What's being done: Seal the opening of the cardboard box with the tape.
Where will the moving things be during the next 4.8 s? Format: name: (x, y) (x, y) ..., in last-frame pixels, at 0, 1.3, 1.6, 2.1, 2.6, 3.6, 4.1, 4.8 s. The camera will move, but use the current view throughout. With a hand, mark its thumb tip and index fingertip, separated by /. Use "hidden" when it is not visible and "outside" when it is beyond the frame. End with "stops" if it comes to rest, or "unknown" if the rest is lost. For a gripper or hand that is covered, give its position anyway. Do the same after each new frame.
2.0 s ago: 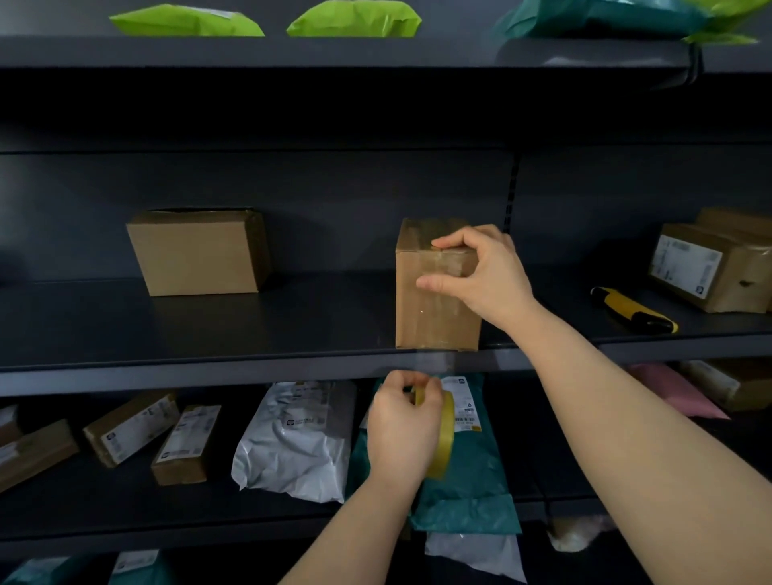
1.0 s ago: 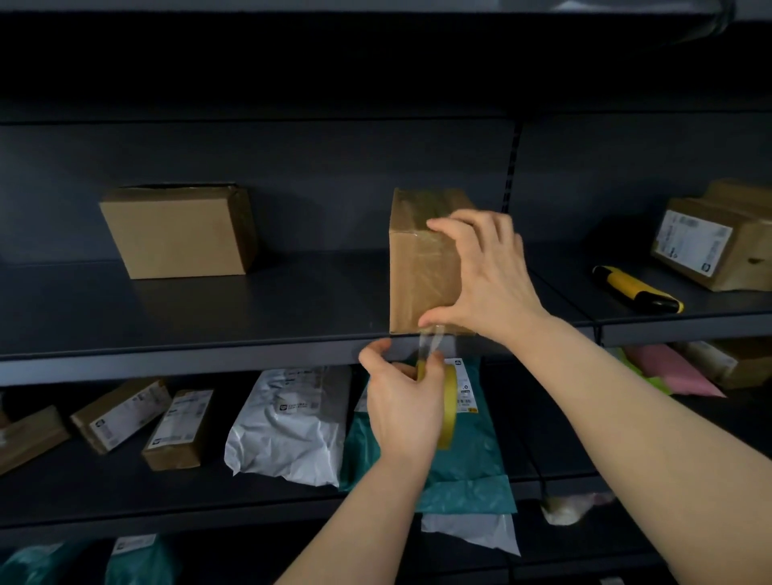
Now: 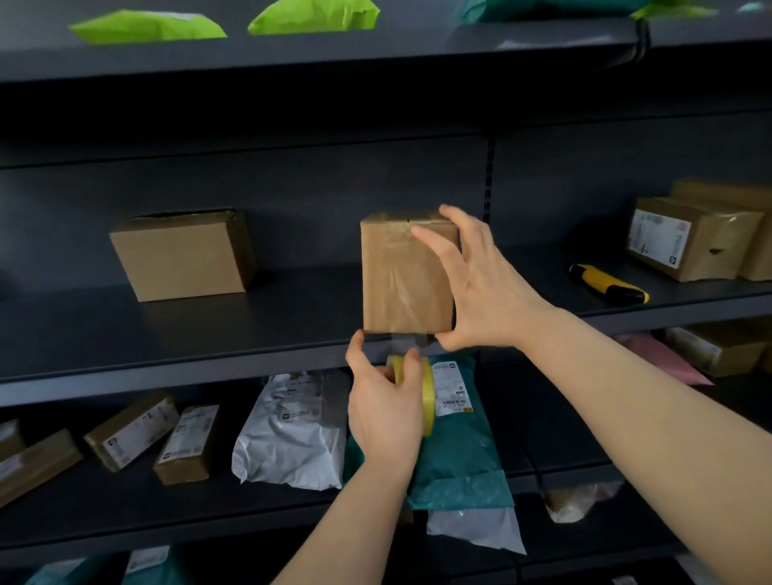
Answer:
taped brown cardboard box: (408, 274) (372, 231) (371, 225) (376, 226) (384, 228) (376, 217) (389, 221) (401, 211)
yellowish tape roll: (420, 394) (360, 361) (361, 356) (368, 339) (358, 312) (349, 339) (365, 325) (380, 332)
left hand: (409, 342)/(353, 328) (362, 289)/(345, 284) (359, 284)/(337, 296) (363, 264)/(299, 247) (405, 261)/(352, 212) (374, 265)/(363, 250) (389, 247)/(379, 235) (405, 264)/(395, 251)
right hand: (430, 344)/(416, 224) (394, 306)/(387, 170) (393, 299)/(382, 166) (401, 271)/(398, 117) (393, 271)/(419, 127) (393, 270)/(380, 144) (404, 272)/(403, 148) (416, 277)/(423, 134)

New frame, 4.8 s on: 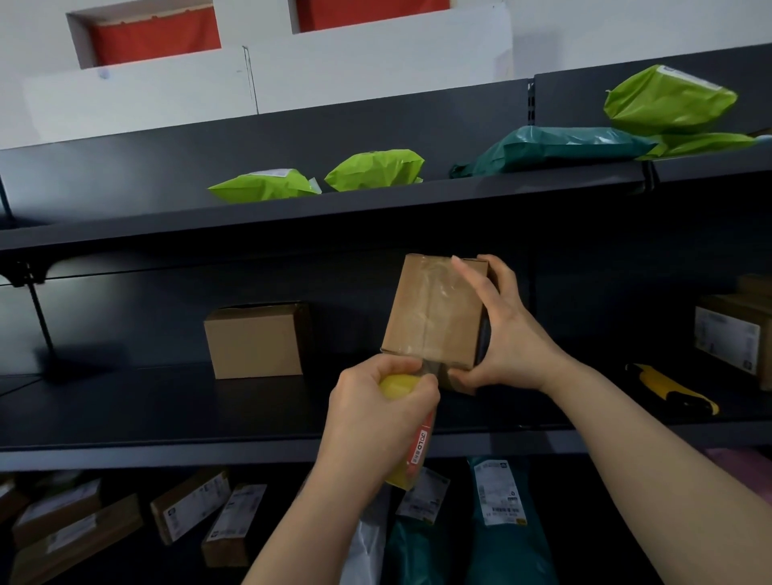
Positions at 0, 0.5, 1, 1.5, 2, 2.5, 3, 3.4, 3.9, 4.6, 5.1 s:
taped brown cardboard box: (435, 320) (430, 328) (436, 344) (438, 360) (428, 353) (428, 358) (432, 359) (431, 356) (433, 357) (458, 352) (462, 372)
yellowish tape roll: (411, 434) (405, 429) (419, 386) (417, 350) (431, 427) (428, 471) (430, 502) (442, 514) (446, 502) (462, 516) (466, 469)
left hand: (435, 372)/(427, 359) (434, 372)/(425, 357) (450, 340)/(431, 325) (441, 319)/(407, 297) (456, 391)/(426, 391) (447, 454)/(423, 435) (443, 459)/(421, 461) (439, 457)/(422, 462) (440, 445)/(435, 448) (463, 430)/(471, 445) (460, 391)/(468, 412)
right hand: (450, 378)/(454, 259) (444, 366)/(458, 248) (447, 344)/(445, 257) (436, 330)/(420, 284) (443, 291)/(424, 289) (447, 291)/(431, 292) (455, 291)/(438, 292) (450, 285)/(433, 289) (451, 278)/(434, 283) (471, 245)/(458, 262) (424, 329)/(446, 301)

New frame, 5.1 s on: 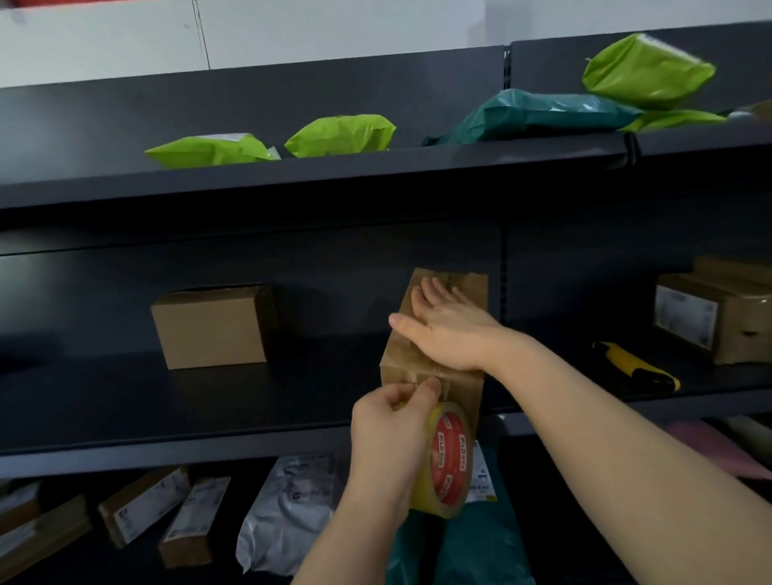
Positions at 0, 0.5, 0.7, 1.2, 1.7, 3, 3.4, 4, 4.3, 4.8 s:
taped brown cardboard box: (435, 356) (432, 355) (434, 354) (432, 365) (433, 366) (438, 311) (445, 320) (459, 338) (451, 331) (454, 341)
yellowish tape roll: (442, 460) (447, 426) (434, 417) (446, 477) (448, 499) (430, 434) (423, 364) (440, 350) (481, 430) (469, 450)
left hand: (435, 377)/(443, 399) (435, 357)/(448, 376) (443, 379)/(441, 369) (471, 472)/(464, 479) (454, 440)/(454, 475) (420, 357)/(402, 354) (413, 282)/(403, 313) (464, 319)/(434, 302) (473, 370)/(463, 368) (481, 408)/(460, 403)
right hand: (396, 311)/(419, 281) (405, 331)/(393, 314) (409, 312)/(392, 311) (395, 336)/(390, 310) (398, 370)/(388, 308) (421, 256)/(428, 237) (412, 257)/(422, 243) (412, 265)/(416, 256) (421, 291)/(426, 251) (420, 252)/(427, 259)

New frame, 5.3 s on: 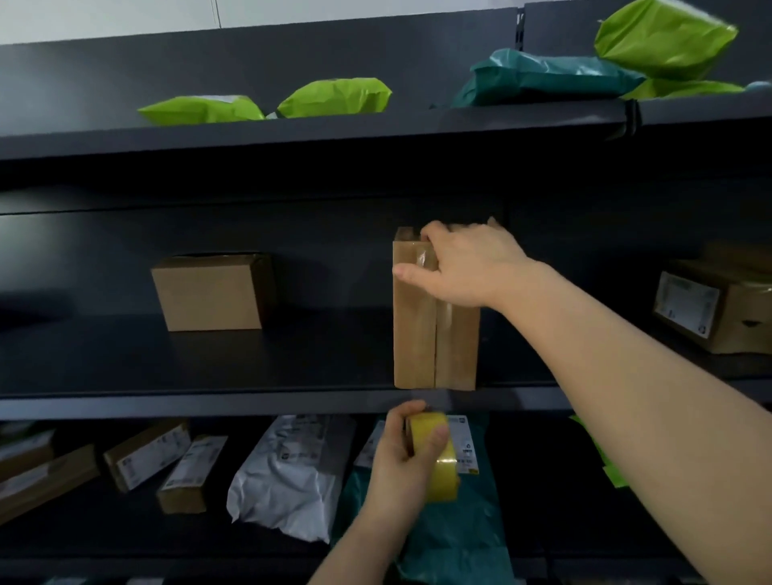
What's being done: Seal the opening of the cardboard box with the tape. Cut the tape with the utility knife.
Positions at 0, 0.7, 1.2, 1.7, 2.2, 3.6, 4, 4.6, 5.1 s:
taped brown cardboard box: (435, 311) (425, 318) (427, 318) (439, 314) (448, 315) (477, 326) stops
yellowish tape roll: (435, 456) (449, 490) (448, 463) (449, 455) (456, 458) (445, 458) stops
yellow and black utility knife: (616, 356) (616, 356) (616, 356) (616, 356) hidden (592, 416) (544, 442) (519, 435) (516, 429)
left hand: (444, 422)/(433, 408) (456, 430)/(425, 414) (447, 417)/(435, 419) (446, 401)/(443, 412) (448, 399)/(446, 418) (448, 414)/(424, 405) (449, 415)/(418, 389) (447, 416)/(402, 362) (449, 411)/(404, 361)
right hand: (395, 264)/(426, 224) (396, 262)/(431, 234) (400, 261)/(430, 233) (397, 270)/(429, 233) (420, 263)/(433, 198) (582, 440)/(576, 432) (532, 452)/(516, 421) (505, 439)/(490, 397) (500, 433)/(483, 394)

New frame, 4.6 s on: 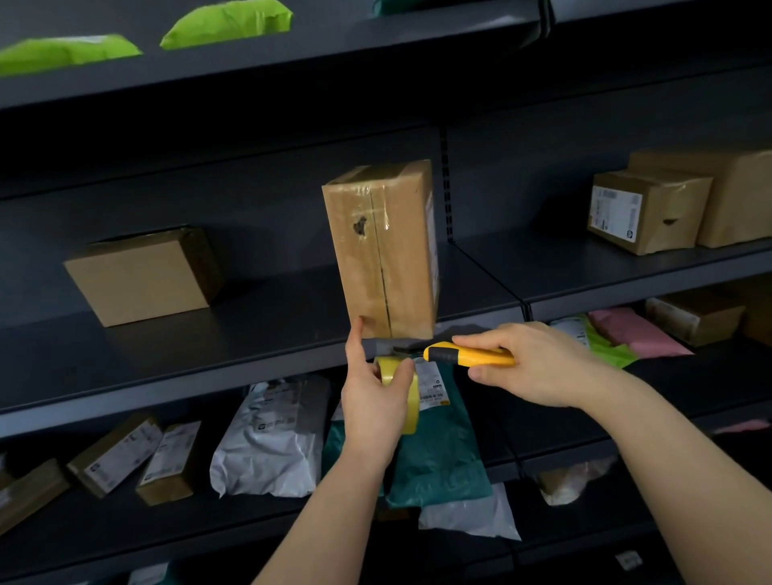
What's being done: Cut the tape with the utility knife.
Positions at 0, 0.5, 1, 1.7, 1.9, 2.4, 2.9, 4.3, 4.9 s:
taped brown cardboard box: (385, 251) (385, 251) (385, 251) (385, 251) (385, 251) (433, 241) (428, 239) (416, 242) (416, 242)
yellowish tape roll: (403, 394) (406, 395) (421, 385) (434, 380) (437, 378) (434, 388) (451, 458) (322, 575) (431, 508)
yellow and black utility knife: (470, 356) (468, 351) (497, 334) (525, 272) (507, 276) (524, 281) stops
left hand: (406, 355)/(355, 311) (408, 349)/(357, 310) (421, 337)/(381, 300) (438, 332)/(391, 294) (440, 330)/(391, 294) (436, 340)/(417, 338) (448, 412)/(450, 415) (319, 497)/(314, 454) (447, 444)/(439, 450)
right hand: (461, 364)/(444, 328) (456, 359)/(437, 327) (495, 342)/(474, 318) (526, 284)/(533, 268) (508, 290)/(516, 275) (426, 295)/(462, 251) (432, 286)/(467, 257) (339, 506)/(331, 519) (456, 434)/(451, 433)

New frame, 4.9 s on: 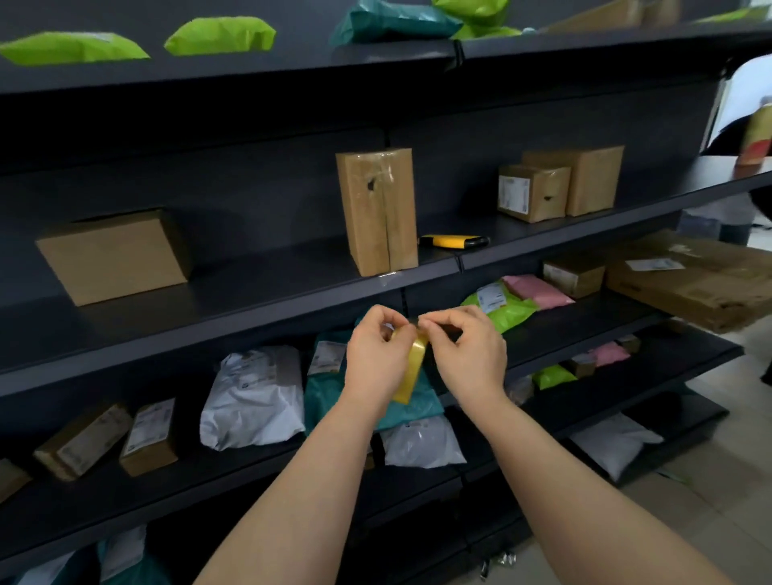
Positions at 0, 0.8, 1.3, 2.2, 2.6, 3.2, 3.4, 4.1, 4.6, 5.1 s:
yellowish tape roll: (410, 365) (464, 291) (481, 246) (468, 226) (451, 216) (446, 212) (450, 208) (454, 207) (448, 206) (462, 203)
yellow and black utility knife: (454, 241) (449, 238) (526, 217) (524, 209) (483, 196) (498, 202) (501, 206) (505, 211) (505, 214) (502, 221)
left hand: (417, 322)/(413, 325) (460, 248)/(463, 250) (482, 201)/(481, 205) (480, 180)/(425, 181) (484, 214)/(443, 213) (461, 215)/(442, 196) (463, 217)/(447, 192) (468, 203)/(463, 191) (458, 219)/(465, 190) (454, 232)/(434, 200)
right hand: (422, 320)/(418, 319) (457, 240)/(459, 239) (545, 206)/(530, 222) (544, 200)/(530, 213) (497, 191)/(485, 199) (503, 217)/(502, 198) (505, 223)/(503, 199) (514, 227)/(510, 207) (509, 227)/(512, 207) (511, 227)/(507, 213)

